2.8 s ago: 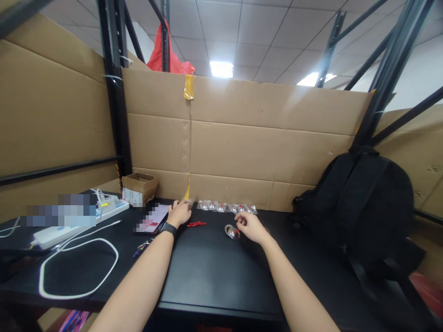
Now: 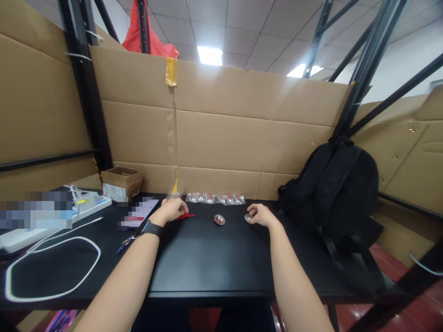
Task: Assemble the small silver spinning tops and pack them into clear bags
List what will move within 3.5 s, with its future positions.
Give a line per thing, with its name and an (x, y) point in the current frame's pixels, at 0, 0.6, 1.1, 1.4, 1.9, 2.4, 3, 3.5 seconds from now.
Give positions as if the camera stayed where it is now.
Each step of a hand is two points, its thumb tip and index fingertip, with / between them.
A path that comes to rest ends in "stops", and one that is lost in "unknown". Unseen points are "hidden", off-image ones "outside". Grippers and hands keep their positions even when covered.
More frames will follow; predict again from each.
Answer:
small silver spinning top: (219, 219) (221, 218) (217, 205) (220, 203) (218, 210) (241, 205) (250, 216) hidden
left hand: (183, 213)/(188, 213) (197, 210)/(200, 209) (217, 209)/(219, 209) (217, 209)/(217, 210) (214, 212)/(215, 211) (191, 208)/(195, 205) (183, 211)/(187, 210) (194, 210)/(195, 208)
right hand: (251, 222)/(248, 213) (218, 227)/(215, 217) (216, 209)/(225, 206) (215, 212)/(218, 200) (213, 216)/(213, 206) (240, 211)/(238, 204) (250, 223)/(248, 213) (237, 213)/(238, 206)

